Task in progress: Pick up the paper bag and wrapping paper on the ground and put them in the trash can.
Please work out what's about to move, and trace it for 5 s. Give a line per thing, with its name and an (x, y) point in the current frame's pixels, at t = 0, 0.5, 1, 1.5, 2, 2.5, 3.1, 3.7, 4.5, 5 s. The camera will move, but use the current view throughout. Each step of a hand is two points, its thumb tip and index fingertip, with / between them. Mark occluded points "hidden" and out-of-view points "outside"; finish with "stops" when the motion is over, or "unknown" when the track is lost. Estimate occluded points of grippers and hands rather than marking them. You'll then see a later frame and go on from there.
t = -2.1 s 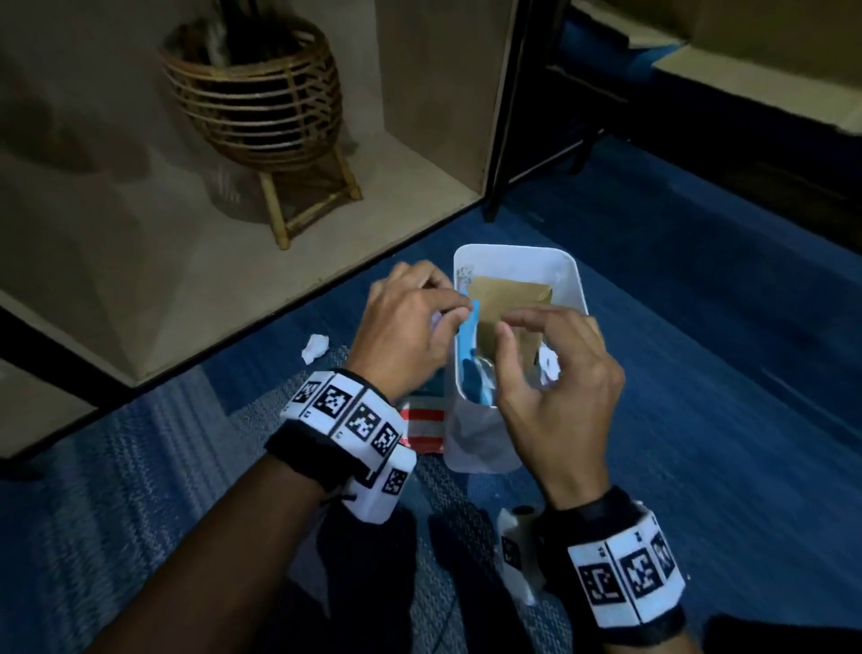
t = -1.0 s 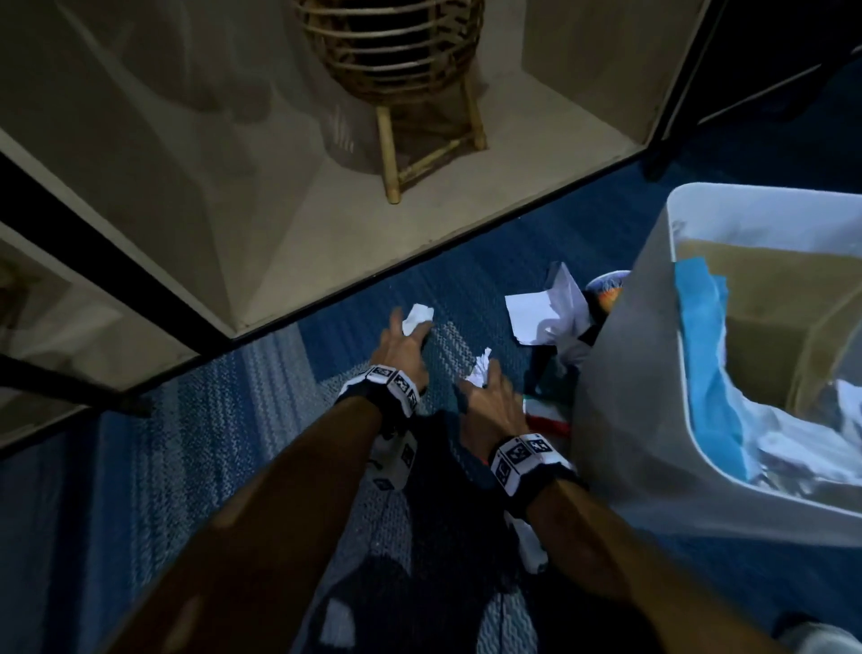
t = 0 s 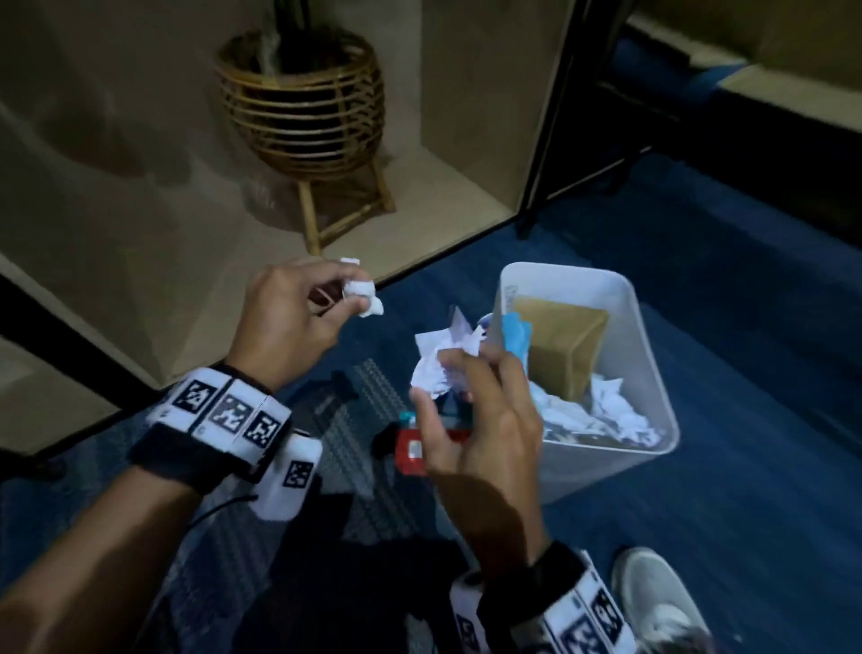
crumpled white tissue: (361, 293) (578, 385) (549, 381) (549, 381) (549, 381) (549, 381) (549, 381) (549, 381) (549, 381) hidden
crumpled white paper ball: (434, 367) (641, 377) (617, 379) (617, 379) (617, 379) (617, 379) (617, 379) (617, 379) hidden hidden
red and teal wipes packet: (415, 448) (415, 448) (415, 448) (415, 448) (415, 448) (442, 450) (426, 402) (409, 357) (648, 292) (607, 320)
wrinkled white paper piece: (463, 371) (463, 371) (463, 371) (463, 371) (463, 371) (463, 371) (463, 371) (463, 371) (668, 376) (622, 383)
left hand: (367, 299)/(368, 281) (571, 365)/(573, 356) (530, 353)/(524, 312) (421, 410)/(416, 394) (437, 462)/(434, 410) (444, 454)/(431, 418) (415, 413)/(400, 401) (398, 367)/(377, 365) (571, 309)/(595, 298) (576, 332)/(565, 333)
right hand: (421, 393)/(437, 357) (603, 409)/(611, 390) (651, 407)/(676, 383) (432, 443)/(434, 443) (419, 506)/(417, 471) (451, 497)/(458, 490) (450, 429)/(462, 388) (432, 412)/(457, 386) (613, 404)/(628, 379) (619, 395)/(623, 393)

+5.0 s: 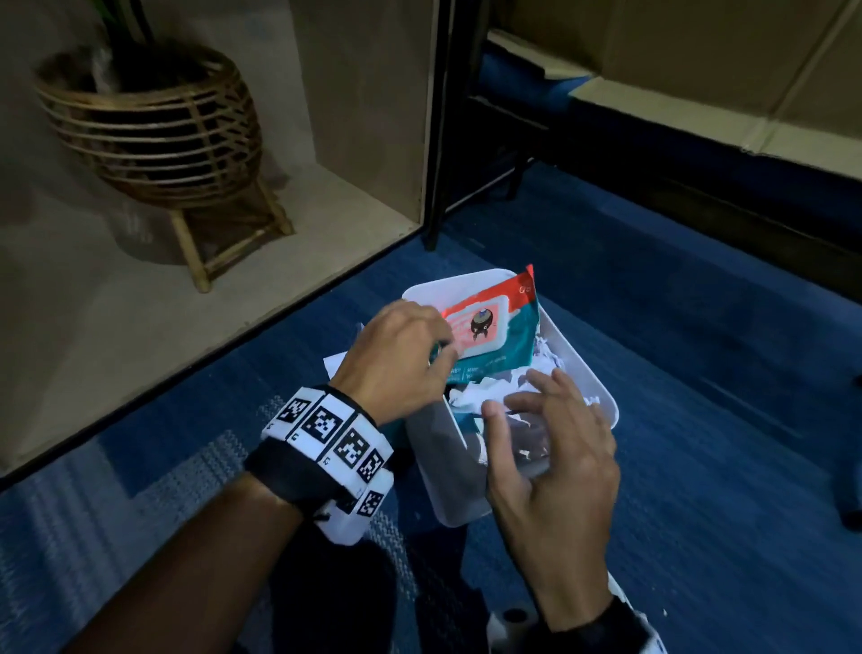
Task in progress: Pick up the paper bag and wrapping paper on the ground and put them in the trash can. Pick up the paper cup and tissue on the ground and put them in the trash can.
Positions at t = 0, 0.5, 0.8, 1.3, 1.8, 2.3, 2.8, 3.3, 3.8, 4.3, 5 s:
red and teal wipes packet: (490, 329) (568, 317) stops
folded white paper sheet: (335, 363) (335, 363) (335, 363) (351, 369) (317, 383) (293, 389) (313, 393) (316, 323) (452, 210) (527, 326) (510, 325)
blue paper sheet: (364, 430) (364, 430) (364, 430) (373, 426) (380, 423) (386, 420) (380, 438) (362, 480) (466, 374) (538, 394) (538, 372)
left hand: (458, 346)/(451, 348) (341, 375)/(344, 380) (335, 411)/(335, 391) (349, 388)/(336, 374) (300, 398)/(303, 391) (266, 406)/(270, 392) (280, 413)/(286, 397) (276, 356)/(279, 335) (382, 268)/(385, 232) (475, 343)/(509, 310) (485, 334)/(505, 343)
right hand: (493, 411)/(502, 406) (329, 444)/(326, 438) (351, 440)/(356, 426) (358, 426)/(372, 394) (366, 437)/(376, 400) (394, 437)/(401, 426) (388, 429)/(388, 412) (359, 482)/(347, 478) (513, 434)/(501, 410) (587, 424)/(553, 394) (562, 410)/(536, 349)

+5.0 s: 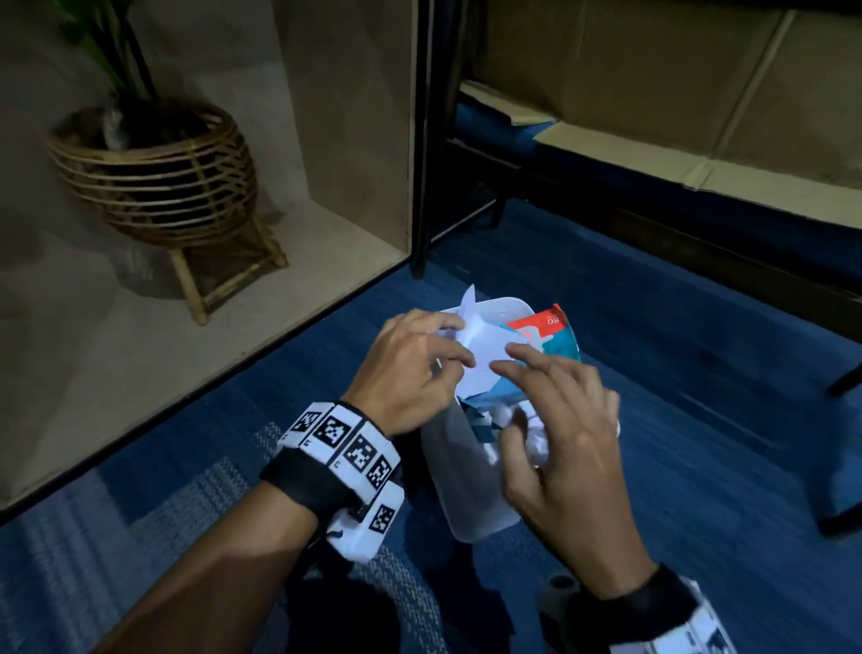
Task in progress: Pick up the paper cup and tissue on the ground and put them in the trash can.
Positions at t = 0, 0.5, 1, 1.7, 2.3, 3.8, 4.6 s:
folded white paper sheet: (485, 348) (547, 305) stops
blue and orange paper cup: (396, 371) (396, 371) (396, 371) (400, 372) (355, 404) (543, 329) (526, 345)
cream polka-dot paper cup: (413, 402) (413, 402) (413, 402) (422, 399) (401, 419) (558, 396) (568, 407)
left hand: (453, 358)/(474, 366) (327, 388)/(349, 375) (365, 398)/(368, 374) (405, 381)/(404, 362) (354, 401)/(360, 391) (518, 344)/(539, 336) (529, 381)/(547, 357)
right hand: (516, 423)/(492, 370) (361, 443)/(365, 414) (375, 432)/(398, 402) (403, 418)/(448, 383) (399, 438)/(399, 439) (590, 392)/(574, 368) (598, 397)/(623, 364)

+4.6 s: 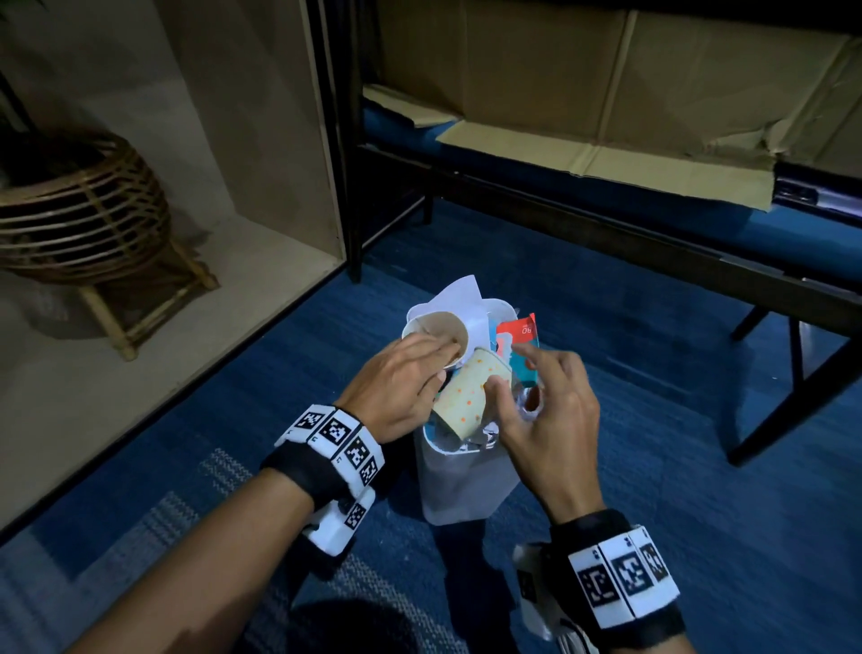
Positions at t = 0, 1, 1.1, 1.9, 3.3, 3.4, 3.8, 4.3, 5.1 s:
cream polka-dot paper cup: (470, 392) (457, 414) stops
small white tissue scrap: (386, 396) (386, 396) (386, 396) (375, 397) (436, 328) stops
white plastic trash can: (469, 432) (469, 432) (469, 432) (469, 432) (469, 432) (469, 432) (469, 432) (471, 425) (432, 420)
left hand: (441, 373)/(457, 348) (323, 484)/(315, 452) (323, 530)/(311, 478) (313, 569)/(315, 492) unknown
right hand: (496, 379)/(515, 346) (348, 442)/(356, 425) (349, 438)/(361, 421) (363, 423)/(380, 408) (427, 344)/(461, 312) (440, 348)/(468, 324) (501, 393)/(504, 374) (506, 409)/(500, 411) (458, 465)/(481, 468)

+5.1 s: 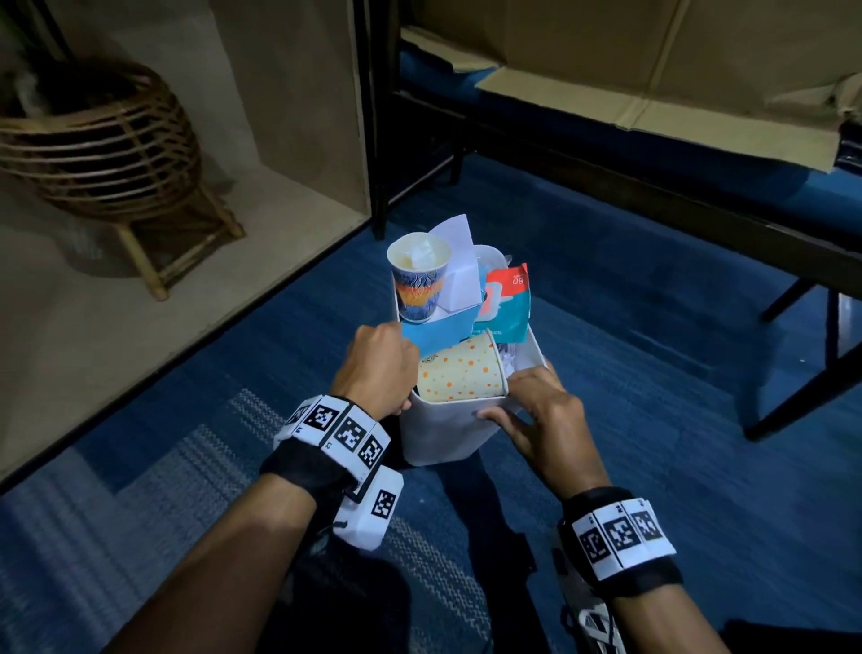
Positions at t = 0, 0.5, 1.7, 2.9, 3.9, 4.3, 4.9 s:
white plastic trash can: (455, 371) (277, 388) (186, 418) (221, 318) (307, 224) (301, 219) (299, 219)
left hand: (399, 337)/(397, 363) (188, 368)/(189, 398) (61, 427)/(73, 433) (112, 296)/(132, 315) (263, 189)/(237, 189) (243, 219)/(211, 218) (262, 207)/(227, 179)
right hand: (483, 408)/(505, 413) (310, 416)/(327, 405) (241, 360)/(242, 372) (277, 242)/(281, 255) (343, 156)/(344, 171) (325, 154)/(343, 157) (335, 162)/(335, 153)

